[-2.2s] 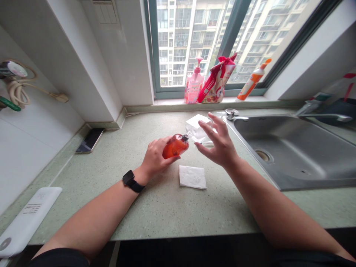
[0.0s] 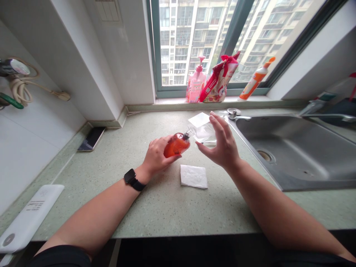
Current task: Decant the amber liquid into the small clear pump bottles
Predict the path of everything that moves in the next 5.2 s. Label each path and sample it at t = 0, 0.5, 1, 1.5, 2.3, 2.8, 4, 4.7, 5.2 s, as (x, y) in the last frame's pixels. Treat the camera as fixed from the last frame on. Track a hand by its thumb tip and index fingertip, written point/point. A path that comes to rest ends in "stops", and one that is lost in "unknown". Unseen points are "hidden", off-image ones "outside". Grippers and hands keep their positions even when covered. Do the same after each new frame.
small clear square bottle: (202, 128) (203, 128) (202, 128) (203, 128) (200, 127) (199, 126) (197, 125) stops
right hand: (198, 141)/(211, 117) (199, 141)/(211, 118) (199, 141)/(212, 118) (198, 141)/(212, 118) (198, 140)/(207, 117) (197, 139)/(206, 115) (195, 138)/(203, 114) stops

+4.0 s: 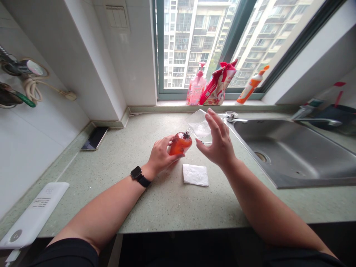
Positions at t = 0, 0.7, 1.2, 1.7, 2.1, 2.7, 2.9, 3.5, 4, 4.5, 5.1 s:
small clear square bottle: (200, 126) (200, 126) (199, 125) (198, 125) (196, 125) (195, 124) (193, 124) (190, 125) (187, 125) (183, 126) (181, 126)
right hand: (198, 138)/(207, 115) (198, 138)/(208, 114) (198, 139)/(207, 114) (199, 139)/(205, 115) (199, 139)/(203, 114) (199, 139)/(200, 114) (198, 139)/(200, 115) (197, 140)/(194, 117) (194, 139)/(190, 118) (192, 139)/(185, 120) (192, 139)/(181, 121)

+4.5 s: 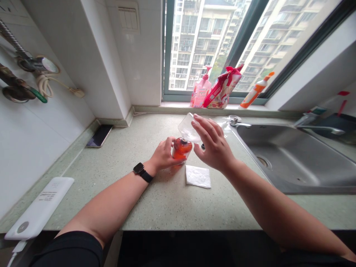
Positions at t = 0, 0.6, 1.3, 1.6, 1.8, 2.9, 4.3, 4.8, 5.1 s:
amber bottle: (182, 150) (182, 149) (182, 150) (181, 150) (182, 150) (182, 149) (156, 131) stops
small clear square bottle: (190, 128) (187, 128) (186, 128) (185, 128) (185, 129) (190, 128) (195, 133) (189, 139) (186, 141)
left hand: (186, 161)/(178, 144) (187, 161)/(178, 144) (187, 161)/(178, 144) (187, 161)/(178, 144) (187, 161)/(178, 144) (187, 161)/(178, 143) (163, 135)/(150, 125) (161, 137)/(148, 124) (178, 151)/(170, 130)
right hand: (197, 141)/(193, 122) (197, 141)/(189, 123) (197, 141)/(186, 126) (197, 141)/(185, 126) (197, 141)/(185, 127) (197, 141)/(193, 121) (196, 141)/(203, 125) (191, 145)/(194, 133) (191, 145)/(191, 135)

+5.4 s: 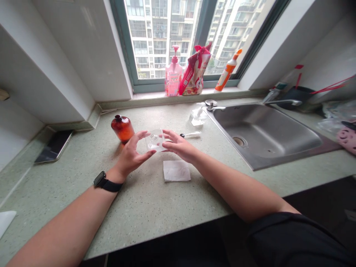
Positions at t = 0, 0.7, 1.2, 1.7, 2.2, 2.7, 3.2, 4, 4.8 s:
small clear square bottle: (155, 140) (156, 140) (155, 139) (150, 137) (150, 141) (155, 146) (155, 149) (158, 161) (156, 163)
white pump head with tube: (193, 135) (195, 135) (195, 126) (174, 132) (172, 135) (167, 138) (166, 142) (165, 144) (164, 147)
left hand: (156, 152)/(147, 131) (156, 151)/(148, 134) (155, 150)/(147, 133) (155, 149)/(145, 131) (157, 150)/(149, 132) (161, 156)/(154, 135) (163, 158)/(156, 138) (154, 150)/(164, 148) (153, 150)/(162, 153)
right hand: (160, 145)/(158, 132) (194, 138)/(193, 131) (191, 130)/(191, 127) (174, 136)/(173, 133) (173, 139)/(174, 135) (167, 144)/(167, 135) (164, 147)/(160, 137) (168, 148)/(159, 135) (165, 152)/(159, 139)

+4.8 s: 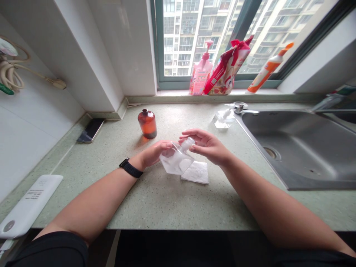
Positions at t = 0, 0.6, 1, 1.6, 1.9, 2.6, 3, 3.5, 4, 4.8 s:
small clear square bottle: (176, 159) (178, 152) (182, 143) (185, 143) (187, 153) (178, 145) (120, 104) (117, 125) stops
white pump head with tube: (187, 145) (185, 138) (185, 138) (186, 138) (189, 142) (189, 139) (104, 88) (113, 118) stops
left hand: (175, 146)/(183, 150) (177, 144)/(180, 138) (181, 152)/(176, 134) (181, 154)/(177, 136) (182, 156)/(182, 139) (187, 157)/(175, 138) (116, 107)/(97, 98) (123, 128)/(107, 123) (132, 120)/(120, 109) (157, 133)/(148, 122)
right hand: (188, 150)/(182, 136) (190, 139)/(185, 131) (211, 122)/(188, 123) (209, 121)/(195, 123) (187, 147)/(181, 137) (181, 150)/(186, 133) (196, 133)/(197, 120) (195, 131)/(197, 121) (210, 122)/(206, 123) (204, 133)/(205, 127)

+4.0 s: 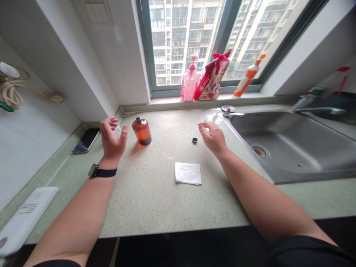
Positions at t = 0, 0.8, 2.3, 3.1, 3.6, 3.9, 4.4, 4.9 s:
small clear square pump bottle: (212, 120) (212, 120) (172, 147) (170, 148) (172, 154) (170, 155) (170, 157) (169, 150)
left hand: (126, 128)/(115, 118) (151, 139)/(143, 129) (170, 159)/(167, 139) (171, 160)/(165, 142) (176, 167)/(167, 146) (175, 168)/(169, 148) (174, 170)/(170, 150) (171, 161)/(163, 144)
right hand: (199, 126)/(197, 127) (195, 136)/(197, 131) (174, 158)/(171, 139) (173, 160)/(169, 138) (169, 159)/(174, 152) (169, 161)/(171, 154) (172, 162)/(169, 156) (178, 150)/(177, 130)

